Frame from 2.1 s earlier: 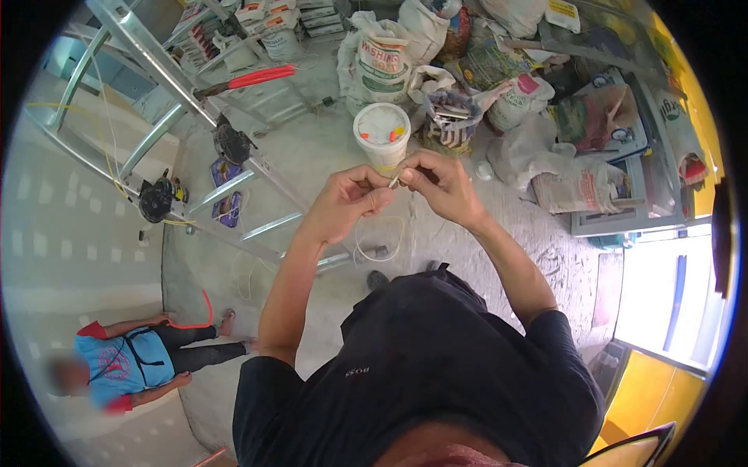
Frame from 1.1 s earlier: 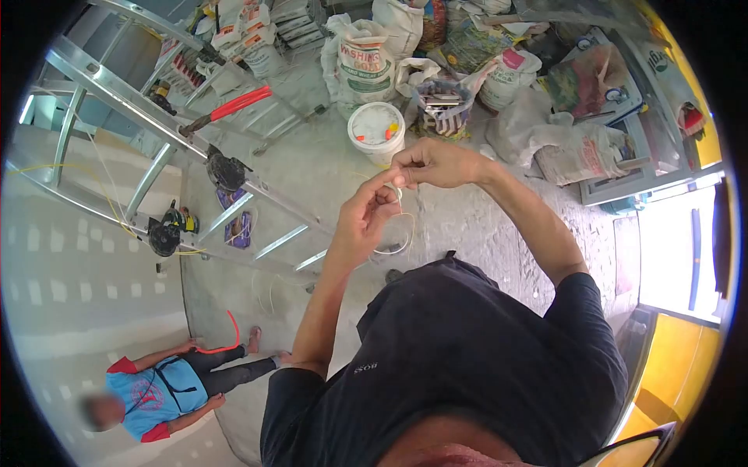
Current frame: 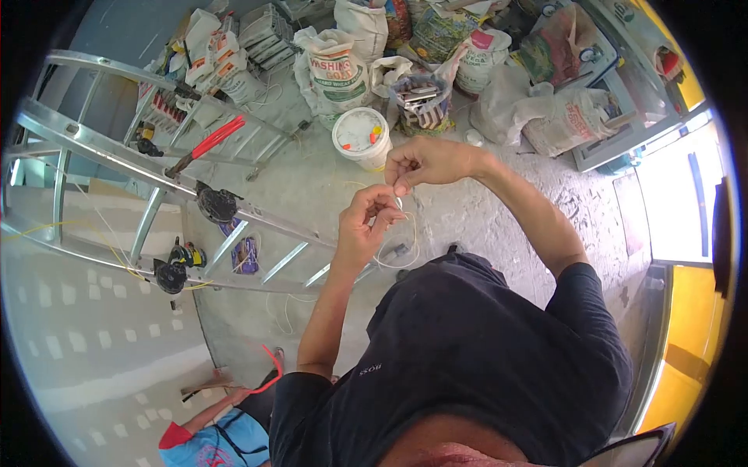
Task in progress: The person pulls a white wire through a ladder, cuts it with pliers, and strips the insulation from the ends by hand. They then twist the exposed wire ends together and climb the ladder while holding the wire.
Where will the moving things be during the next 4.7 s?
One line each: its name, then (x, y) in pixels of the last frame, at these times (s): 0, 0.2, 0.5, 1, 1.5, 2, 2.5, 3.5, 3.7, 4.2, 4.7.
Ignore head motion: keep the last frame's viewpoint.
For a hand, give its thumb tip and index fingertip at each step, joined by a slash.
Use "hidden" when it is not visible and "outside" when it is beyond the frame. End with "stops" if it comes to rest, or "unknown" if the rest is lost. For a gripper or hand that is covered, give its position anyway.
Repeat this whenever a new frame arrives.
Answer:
white insulated wire: (399, 204) (407, 204) (402, 203) (307, 198) (282, 253) (307, 261) (307, 259) (312, 286) stops
thin bare metal wire: (411, 201) (419, 201) (410, 184) (340, 183) (301, 248) (316, 257) (328, 265) (326, 291) stops
left hand: (396, 211)/(390, 186) (406, 212)/(398, 182) (406, 212)/(395, 183) (305, 207)/(309, 201) (273, 262)/(277, 259) (297, 259)/(309, 266) (313, 268)/(309, 265) (317, 291)/(304, 282) (318, 290)/(306, 281) (323, 287)/(302, 278) (317, 285)/(319, 281)
right hand: (398, 193)/(395, 187) (409, 195)/(404, 186) (412, 197)/(403, 190) (344, 166)/(331, 150) (294, 253)/(289, 242) (321, 263)/(281, 257) (321, 261)/(282, 254) (333, 295)/(288, 285) (333, 290)/(287, 288) (339, 287)/(296, 284) (337, 284)/(294, 275)

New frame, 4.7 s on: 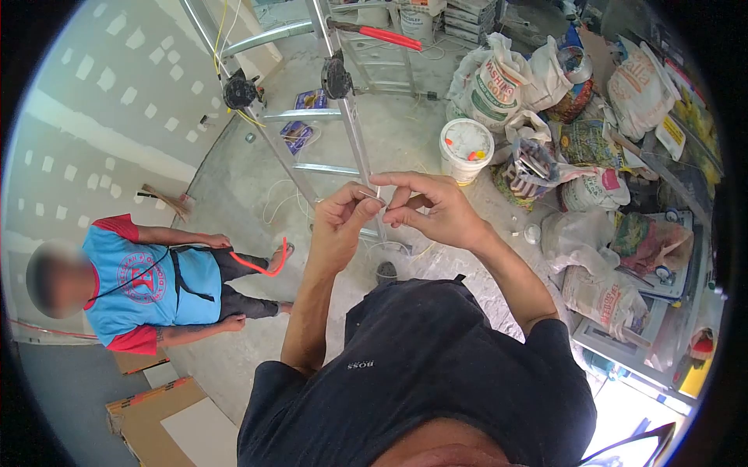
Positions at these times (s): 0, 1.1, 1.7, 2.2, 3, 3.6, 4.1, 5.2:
white insulated wire: (379, 198) (397, 229) (395, 247) (409, 253) (441, 255) (458, 256) (470, 264) (429, 281)
thin bare metal wire: (388, 212) (405, 224) hidden hidden hidden hidden (485, 248) (446, 276)
left hand: (376, 203)/(379, 202) (395, 237)/(396, 241) (394, 253)/(388, 260) (408, 265)/(401, 259) unknown
right hand: (392, 217)/(374, 179) (405, 239)/(389, 215) (411, 242)/(397, 233) (427, 245)/(417, 241) unknown

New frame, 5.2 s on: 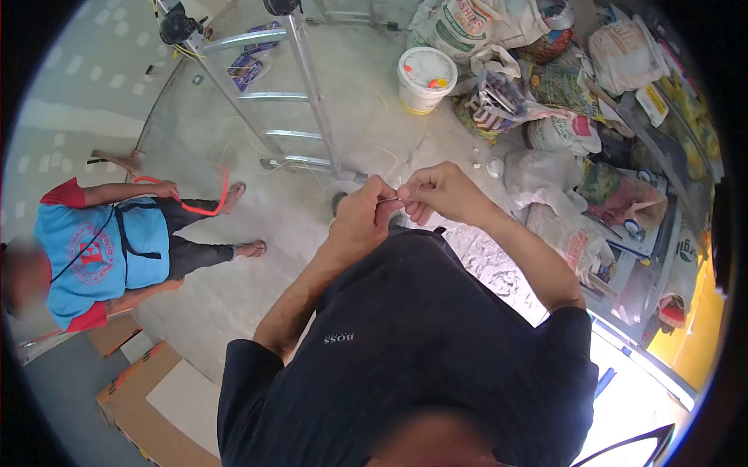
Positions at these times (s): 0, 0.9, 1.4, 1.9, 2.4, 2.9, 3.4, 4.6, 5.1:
white insulated wire: (383, 203) (401, 150) (434, 151) (412, 134) (383, 108) (337, 113) (315, 92) (316, 180) (240, 204)
thin bare metal wire: (403, 197) (412, 157) (459, 152) (495, 174) (405, 122) (375, 136) (368, 93) (406, 202) (355, 274)
left hand: (396, 202)/(388, 197) (409, 161)/(399, 154) (433, 164)/(444, 137) (414, 141)/(422, 123) (375, 107)/(384, 105) (339, 125)/(355, 111) (321, 92)/(324, 84) (334, 167)/(341, 163) (298, 199)/(291, 199)
right hand: (403, 190)/(407, 200) (411, 164)/(411, 147) (457, 158)/(453, 148) (448, 151)/(439, 134) (403, 128)/(401, 123) (363, 128)/(370, 133) (366, 79)/(364, 71) (365, 169)/(331, 160) (304, 206)/(277, 200)

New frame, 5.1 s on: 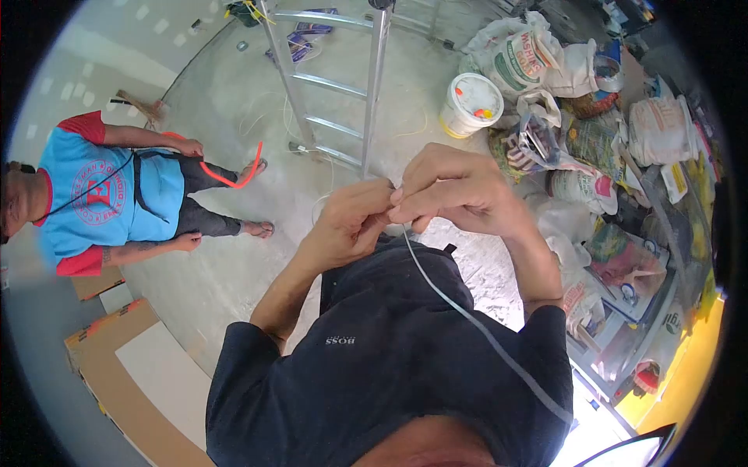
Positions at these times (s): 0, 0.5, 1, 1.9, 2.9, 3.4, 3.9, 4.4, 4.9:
white insulated wire: (327, 198) (289, 190) (297, 170) (288, 125) (374, 139) (375, 148) (372, 146) (368, 140) (363, 146)
thin bare metal wire: (450, 301) (482, 225) (445, 229) (411, 235) (427, 200) (457, 245) (459, 256) (405, 177) (402, 170)
left hand: (395, 212)/(389, 210) (357, 205)/(360, 199) (365, 212)/(370, 213) (345, 167)/(357, 154) (369, 147)/(375, 134) (379, 192)/(377, 147) (380, 171)/(375, 147) (368, 158)/(372, 136) (358, 162)/(367, 144)
right hand: (415, 226)/(400, 215) (368, 193)/(360, 194) (369, 204)/(365, 196) (359, 160)/(354, 148) (394, 160)/(384, 151) (392, 180)/(384, 167) (389, 179)/(384, 172) (385, 159)/(381, 167) (395, 162)/(386, 174)

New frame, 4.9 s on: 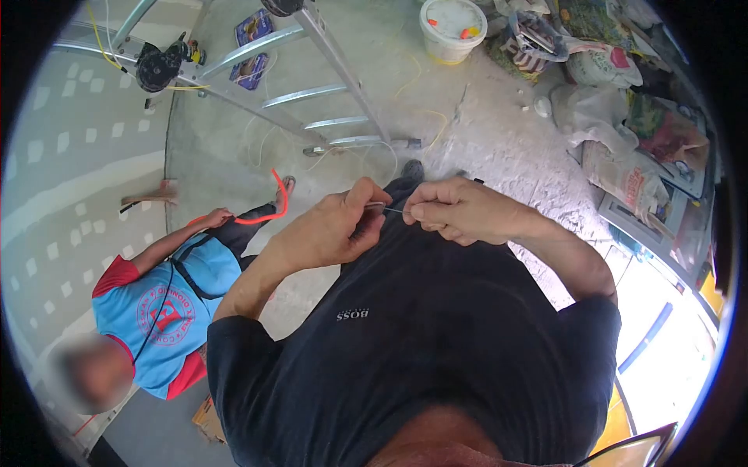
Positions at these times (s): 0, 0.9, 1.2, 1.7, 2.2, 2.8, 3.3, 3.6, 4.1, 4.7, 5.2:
white insulated wire: (374, 204) (365, 182) (382, 200) (391, 205) (394, 193) (405, 180) (405, 137) (424, 101) (435, 94) hidden hidden
thin bare metal wire: (427, 215) (467, 186) (473, 197) (424, 187) (438, 148) (449, 143) (473, 96) (493, 69) (504, 92) hidden hidden
red-handled pliers: outside outside outside outside outside outside outside outside outside outside (444, 108)
left hand: (378, 225)/(378, 201) (368, 191)/(378, 185) (379, 197)/(393, 200) (389, 213)/(402, 211) (392, 196)/(406, 193) (401, 187)/(415, 182) (407, 144)/(415, 140) (428, 109)/(429, 96) (445, 103)/(443, 104) (465, 178)/(457, 179) (431, 189)/(428, 189)
right hand: (416, 212)/(413, 226) (415, 186)/(403, 197) (445, 180)/(414, 192) (445, 166)/(418, 167) (450, 129)/(444, 133) (459, 131)/(464, 126) (479, 99)/(466, 100) (499, 73)/(489, 73) (510, 81)/(506, 87) outside (457, 128)/(456, 118)

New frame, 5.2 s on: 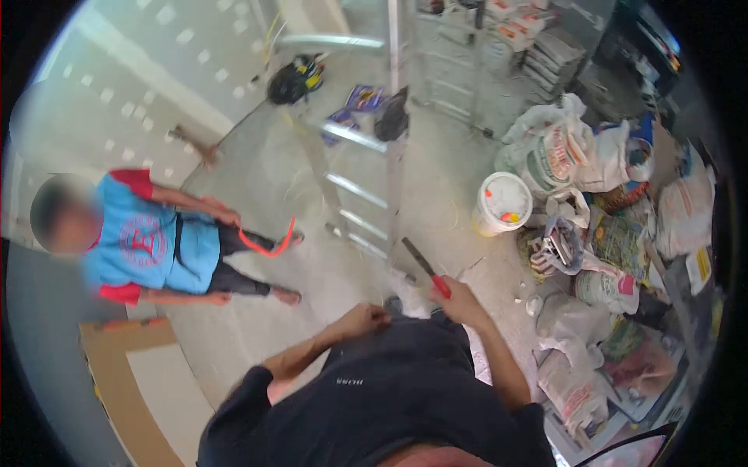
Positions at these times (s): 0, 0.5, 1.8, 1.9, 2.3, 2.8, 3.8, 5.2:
white insulated wire: hidden (357, 328) (385, 297) (383, 290) (375, 284) (377, 286) (381, 281) (372, 294)
thin bare metal wire: hidden (370, 325) (417, 308) (413, 306) (401, 296) (384, 283) (387, 283) (379, 287)
red-handled pliers: (431, 273) (369, 297) (445, 288) (442, 300) (414, 306) (415, 303) (411, 301) (405, 305)
left hand: (387, 319)/(386, 318) (364, 331)/(365, 333) (383, 296)/(388, 303) (382, 290)/(386, 297) (375, 281)/(382, 287) (374, 282)/(382, 285) (382, 281)/(385, 281) (370, 291)/(373, 298)
right hand: (429, 291)/(436, 284) (371, 327)/(378, 317) (439, 303)/(439, 302) (441, 312)/(438, 313) (418, 320)/(420, 318) (422, 316)/(421, 300) (414, 315)/(419, 299) (415, 316)/(411, 299)

